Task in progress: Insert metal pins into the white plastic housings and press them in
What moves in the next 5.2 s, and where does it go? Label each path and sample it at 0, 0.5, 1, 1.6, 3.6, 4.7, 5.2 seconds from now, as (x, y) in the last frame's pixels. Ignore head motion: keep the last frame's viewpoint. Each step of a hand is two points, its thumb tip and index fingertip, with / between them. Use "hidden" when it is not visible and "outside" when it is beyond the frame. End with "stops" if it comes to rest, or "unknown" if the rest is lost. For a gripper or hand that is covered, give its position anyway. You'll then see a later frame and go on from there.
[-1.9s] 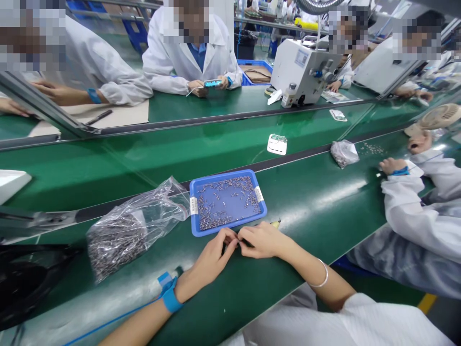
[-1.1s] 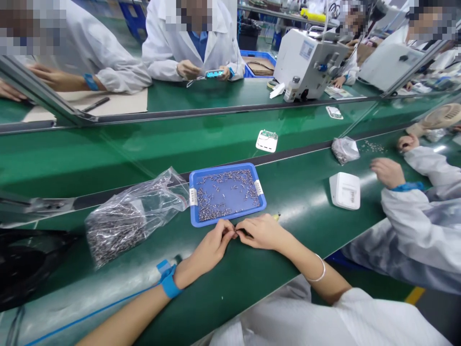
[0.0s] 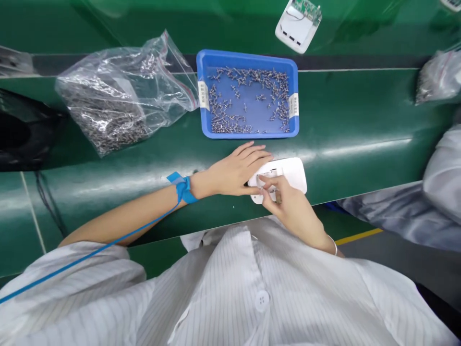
white plastic housing: (281, 178) (274, 178) (273, 177) (273, 176) (262, 183) (278, 172) (241, 96)
left hand: (267, 195)/(274, 158) (267, 197)/(276, 155) (267, 196)/(277, 155) (267, 195)/(276, 155) (267, 178)/(270, 154) (280, 195)/(293, 165) (264, 140)/(199, 28)
right hand: (262, 194)/(264, 186) (264, 179)/(269, 179) (263, 178)/(269, 178) (259, 179)/(265, 178) unknown

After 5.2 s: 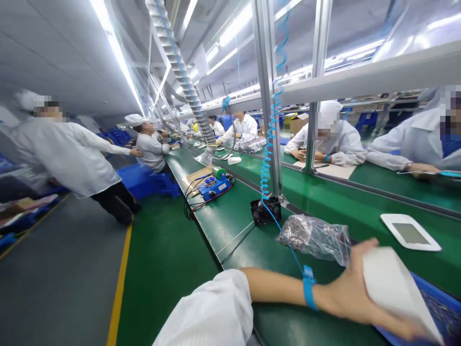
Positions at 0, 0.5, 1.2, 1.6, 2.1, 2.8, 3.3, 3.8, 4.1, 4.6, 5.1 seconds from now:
white plastic housing: (395, 290) (357, 204) (393, 218) (325, 182) (303, 171) stops
left hand: outside/(381, 247) (375, 215)/(336, 193) (372, 227)/(366, 213) (328, 191)/(322, 187) (360, 220)/(360, 215) outside outside outside (402, 340)/outside (399, 336)/outside (396, 335)/outside

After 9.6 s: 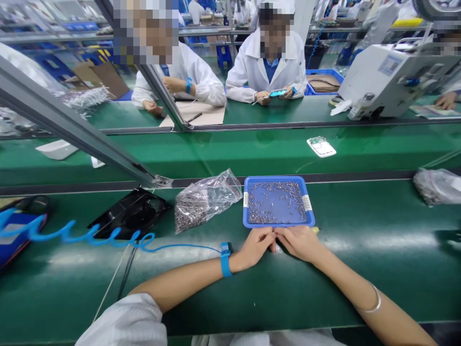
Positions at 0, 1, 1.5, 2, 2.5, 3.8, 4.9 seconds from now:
white plastic housing: hidden (410, 233) (352, 268) (311, 267) (310, 266) (310, 267) (307, 273)
yellow-handled pressing tool: (315, 230) hidden hidden hidden hidden hidden (322, 292)
left hand: (276, 232)/(273, 251) (286, 250)/(279, 260) (297, 279)/(302, 252) (299, 279)/(302, 246) (299, 282)/(305, 245) (303, 289)/(306, 246) (298, 269)/(305, 247)
right hand: (279, 235)/(276, 232) (358, 232)/(358, 229) (336, 276)/(339, 273) (298, 272)/(299, 271) (297, 264)/(300, 268) (296, 265)/(300, 266) (360, 277)/(324, 269)

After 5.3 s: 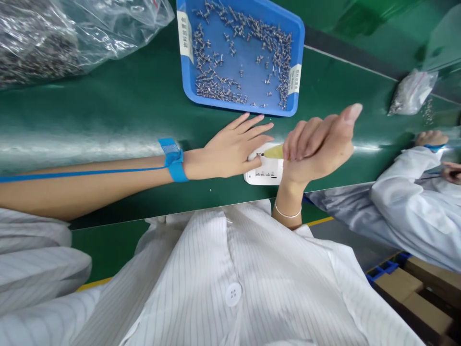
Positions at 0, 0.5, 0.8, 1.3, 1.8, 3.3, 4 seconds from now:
white plastic housing: (267, 166) (265, 169) (263, 168) (264, 167) (275, 165) (282, 165) outside
yellow-handled pressing tool: (275, 152) (272, 154) (269, 153) (267, 159) (271, 164) (312, 159) hidden
left hand: (262, 161)/(271, 141) (262, 163)/(271, 144) (261, 164)/(272, 143) (260, 164)/(273, 144) (260, 164)/(273, 144) (278, 173)/(294, 130) unknown
right hand: (354, 109)/(307, 151) (295, 124)/(260, 133) (319, 132)/(259, 127) (320, 162)/(282, 180) (326, 191)/(288, 201) (296, 149)/(287, 166) (273, 100)/(266, 99)

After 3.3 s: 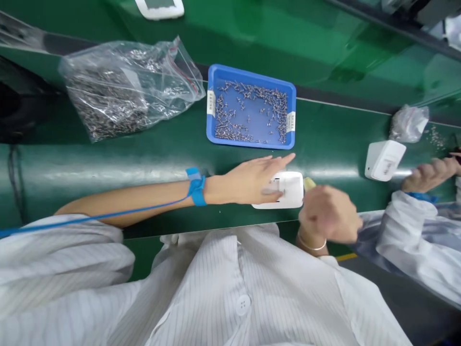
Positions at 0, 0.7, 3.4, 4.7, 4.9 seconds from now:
white plastic housing: (281, 190) outside outside hidden hidden
white plastic housing: (385, 161) (385, 161) (316, 177) (285, 183) (284, 182)
left hand: (280, 197)/(292, 160) outside (275, 193)/(288, 168) (267, 204)/(290, 168) (268, 204)/(286, 168)
right hand: (293, 176)/(287, 190) (274, 136)/(269, 135) (308, 171)/(318, 159) (266, 186)/(267, 187) (268, 185)/(271, 186)

